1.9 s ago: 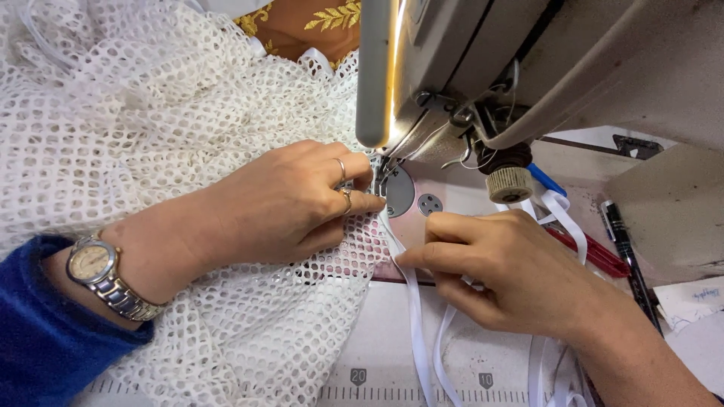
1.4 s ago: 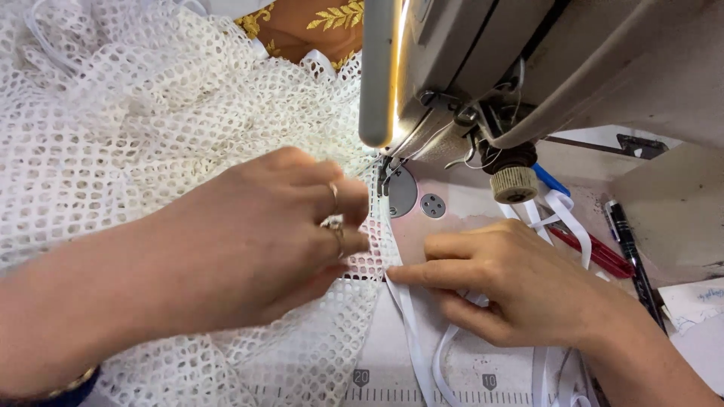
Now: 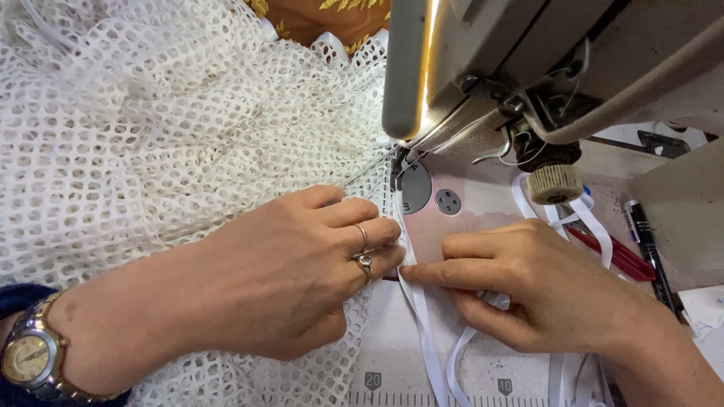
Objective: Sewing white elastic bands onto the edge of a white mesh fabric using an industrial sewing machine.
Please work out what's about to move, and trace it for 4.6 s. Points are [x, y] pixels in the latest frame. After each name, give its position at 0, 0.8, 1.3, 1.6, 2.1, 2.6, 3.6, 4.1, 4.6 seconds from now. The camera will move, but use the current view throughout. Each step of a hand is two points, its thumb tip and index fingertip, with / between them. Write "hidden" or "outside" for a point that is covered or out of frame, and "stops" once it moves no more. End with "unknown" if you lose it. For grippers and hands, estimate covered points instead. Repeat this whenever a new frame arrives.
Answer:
white mesh fabric: [204, 158] [206, 158] [206, 157] [206, 157] [202, 152] [209, 144] [220, 136] [207, 136] [203, 143]
white elastic band: [416, 296] [417, 289] [411, 288] [409, 288] [410, 286] [409, 287] [410, 280] [414, 282] [429, 286]
left hand: [341, 303]/[394, 254] [338, 300]/[383, 257] [338, 304]/[375, 260] [336, 302]/[374, 262] [367, 286]/[400, 230] [363, 297]/[392, 244] [352, 270]/[376, 233] [358, 254]/[396, 216] [358, 253]/[391, 218]
right hand: [445, 287]/[406, 281] [454, 268]/[423, 273] [447, 263]/[399, 247] [448, 265]/[399, 244] [444, 272]/[408, 258] [443, 237]/[401, 212] [434, 228]/[402, 202] [444, 263]/[397, 260] [461, 280]/[408, 271]

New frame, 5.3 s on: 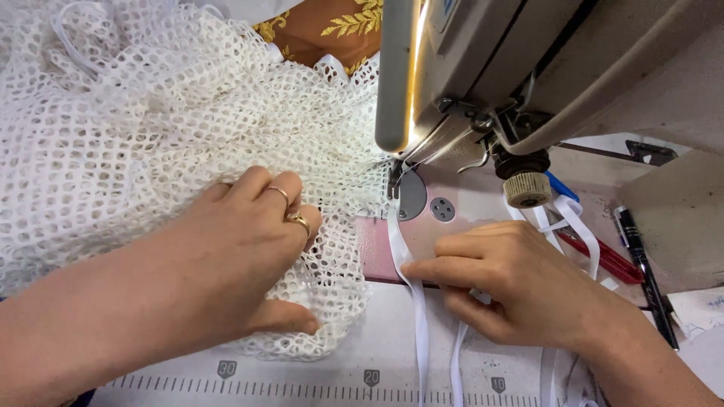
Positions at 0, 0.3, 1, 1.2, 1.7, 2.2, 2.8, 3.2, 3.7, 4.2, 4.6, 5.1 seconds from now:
white mesh fabric: [204, 153] [205, 157] [209, 160] [214, 159] [207, 175] [141, 211] [36, 276] [142, 209] [175, 159] [193, 143] [202, 154] [208, 151]
white elastic band: [416, 291] [418, 291] [420, 293] [421, 294] [426, 334] [430, 334] [429, 314] [471, 359] [424, 294] [419, 288] stops
left hand: [312, 334]/[291, 247] [360, 340]/[312, 290] [297, 332]/[290, 345] [328, 339]/[323, 320] [297, 404]/[293, 360] outside/[334, 389] outside outside/[417, 406] [354, 284]/[392, 235] [351, 283]/[398, 233] [359, 280]/[398, 229] [352, 280]/[389, 247]
right hand: [445, 283]/[407, 276] [444, 286]/[398, 276] [451, 285]/[405, 277] [450, 288]/[407, 279] [454, 290]/[412, 285] [465, 289]/[415, 290] [462, 294]/[413, 292] [458, 294]/[430, 295] [452, 282]/[411, 277] [440, 281]/[410, 276] stops

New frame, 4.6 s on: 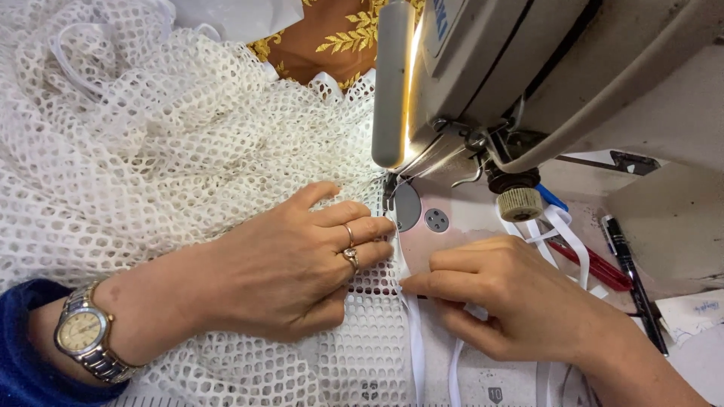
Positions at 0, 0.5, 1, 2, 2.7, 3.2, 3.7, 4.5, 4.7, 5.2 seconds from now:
white mesh fabric: [198, 181] [204, 179] [206, 180] [211, 180] [212, 177] [214, 180] [215, 180] [218, 173] [219, 174] [205, 179]
left hand: [354, 301]/[391, 249] [347, 301]/[382, 268] [348, 309]/[389, 274] [339, 305]/[389, 274] [348, 293]/[392, 253] [345, 290]/[390, 258] [344, 285]/[389, 250] [343, 272]/[384, 241] [343, 269]/[386, 239] [338, 257]/[384, 236]
right hand: [431, 299]/[404, 295] [428, 304]/[405, 298] [428, 308]/[407, 305] [428, 274]/[393, 266] [430, 254]/[401, 244] [416, 249]/[389, 227] [411, 248]/[390, 223] [413, 247]/[391, 221] [414, 249]/[392, 228] [426, 259]/[393, 240]

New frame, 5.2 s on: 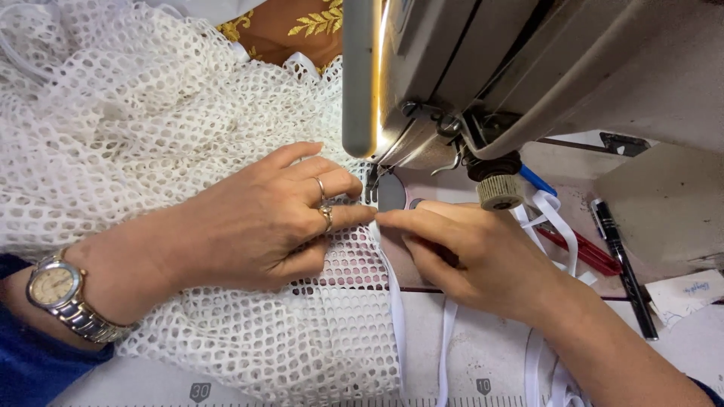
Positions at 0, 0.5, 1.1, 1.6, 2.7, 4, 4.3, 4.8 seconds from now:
white mesh fabric: [181, 158] [188, 173] [196, 170] [197, 171] [198, 177] [195, 177] stops
white elastic band: [394, 288] [405, 294] [409, 302] [411, 300] [408, 301] [402, 291] stops
left hand: [324, 240]/[372, 217] [331, 302]/[372, 257] [359, 327]/[370, 259] [358, 278]/[331, 271] [365, 276]/[367, 260] [364, 283]/[369, 263] [363, 286]/[366, 265] [358, 286]/[366, 264]
right hand: [415, 240]/[381, 221] [436, 262]/[394, 261] [438, 285]/[398, 280] [437, 282]/[397, 283] [426, 286]/[395, 284] [432, 277]/[403, 268] [435, 253]/[408, 257] [433, 259]/[392, 249]

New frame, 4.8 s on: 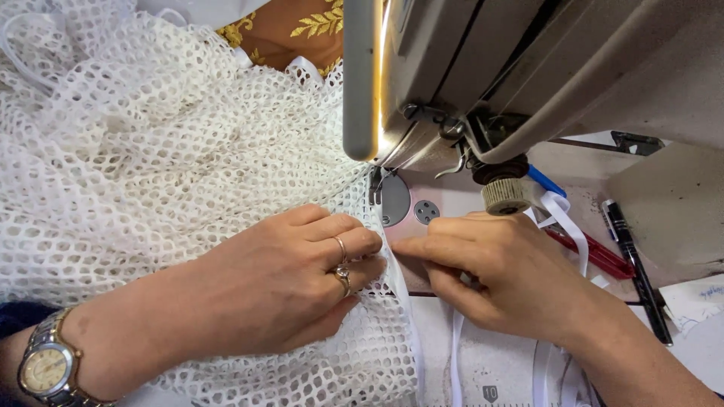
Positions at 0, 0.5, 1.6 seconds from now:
right hand: [435, 264]/[393, 254] [431, 272]/[395, 273] [416, 258]/[390, 255]

